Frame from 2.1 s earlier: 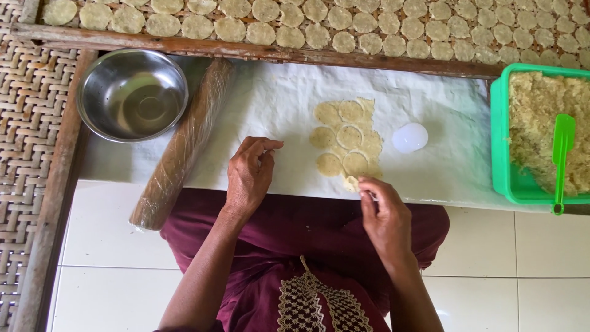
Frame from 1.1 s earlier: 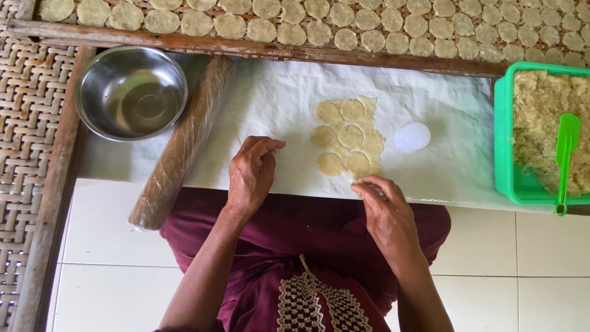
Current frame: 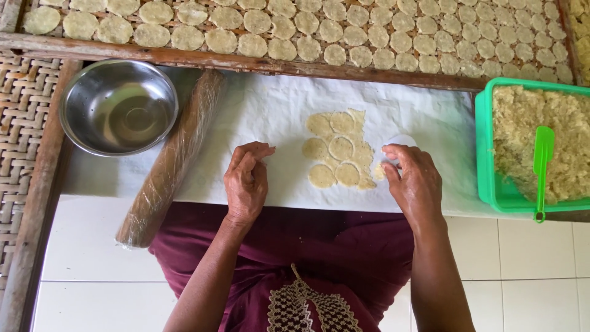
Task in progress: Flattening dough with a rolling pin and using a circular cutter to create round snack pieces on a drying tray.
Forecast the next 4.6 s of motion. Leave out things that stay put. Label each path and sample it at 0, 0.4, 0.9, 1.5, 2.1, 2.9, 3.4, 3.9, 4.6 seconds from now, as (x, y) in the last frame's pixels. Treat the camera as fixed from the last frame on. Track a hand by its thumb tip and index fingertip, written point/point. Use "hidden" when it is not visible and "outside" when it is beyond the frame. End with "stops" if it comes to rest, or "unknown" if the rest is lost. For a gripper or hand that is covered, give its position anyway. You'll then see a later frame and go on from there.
right hand: (387, 167)/(385, 150) (384, 138)/(368, 117) (376, 134)/(362, 120) (380, 133)/(366, 121) (384, 140)/(366, 127) (357, 146)/(358, 130) (367, 139)/(361, 135) (354, 148)/(358, 146) (360, 143)/(364, 142)

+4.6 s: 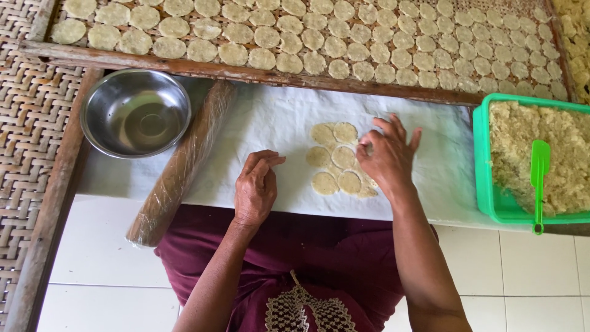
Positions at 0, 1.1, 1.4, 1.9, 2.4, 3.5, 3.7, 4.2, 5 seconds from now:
lump of dough scraps: hidden (369, 182) (384, 182) (372, 182) (369, 178) (356, 130) (350, 134) stops
right hand: (360, 152)/(363, 151) (378, 186)/(381, 180) (401, 191)/(388, 177) (377, 191)/(382, 187) (367, 193)/(374, 183) (379, 154)/(356, 145) (361, 160)/(337, 149) (364, 155)/(343, 141) (355, 141)/(329, 124)

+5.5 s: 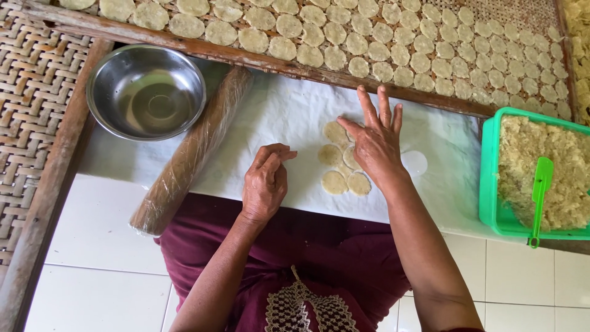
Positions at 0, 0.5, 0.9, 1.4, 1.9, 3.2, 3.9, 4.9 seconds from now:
right hand: (368, 139)/(339, 123) (399, 132)/(379, 115) (398, 139)/(391, 133) (402, 137)/(393, 136) (403, 134)/(391, 118) (365, 158)/(350, 142) (365, 160)/(352, 143) (414, 147)/(397, 137)

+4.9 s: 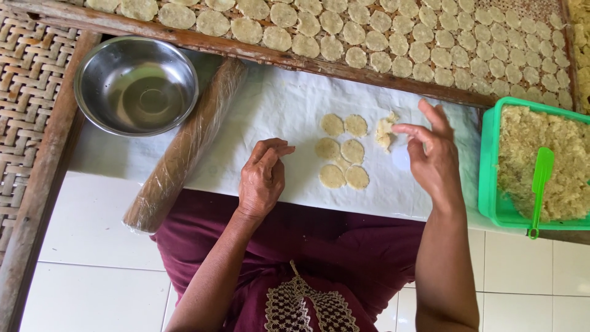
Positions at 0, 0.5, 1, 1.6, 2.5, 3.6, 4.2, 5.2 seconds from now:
right hand: (412, 140)/(395, 130) (395, 133)/(398, 129) (403, 135)/(400, 128) (389, 172)/(371, 164) (381, 179)/(366, 167) (368, 180)/(351, 170) (377, 178)/(361, 170) (407, 137)/(407, 129)

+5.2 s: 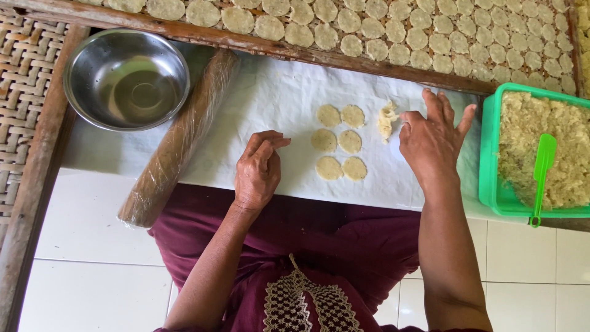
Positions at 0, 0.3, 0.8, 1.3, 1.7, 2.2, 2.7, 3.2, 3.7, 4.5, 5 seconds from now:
right hand: (405, 128)/(404, 121) (409, 138)/(398, 127) (362, 191)/(344, 180) (390, 173)/(373, 164) (362, 190)/(348, 185) (388, 125)/(392, 124) (410, 122)/(396, 114) (398, 128)/(383, 122) (397, 126)/(398, 122) (396, 124)/(405, 129) (400, 102)/(395, 102)

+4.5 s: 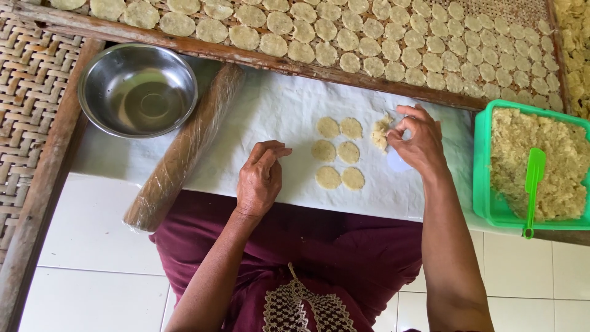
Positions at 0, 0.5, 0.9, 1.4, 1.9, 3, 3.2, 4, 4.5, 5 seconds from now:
round dough disc: (353, 178) (353, 178) (353, 178) (353, 178) (353, 178) (353, 178) (353, 178) (353, 178) (352, 178) (374, 175)
left hand: (272, 161)/(286, 150) (274, 163)/(289, 153) (281, 172)/(292, 160) (296, 179)/(292, 168) (261, 145)/(256, 117) (334, 189)/(336, 166) (290, 157)/(277, 157) (260, 152)/(264, 142) (257, 160)/(267, 144) (263, 159)/(269, 145)
right hand: (391, 136)/(399, 141) (393, 115)/(389, 115) (334, 100)/(331, 95) (174, 101)/(167, 95) (267, 102)/(251, 97) (397, 154)/(388, 141) (391, 174)/(390, 171) (364, 185)/(362, 171) (358, 186)/(357, 169) (392, 180)/(390, 162)

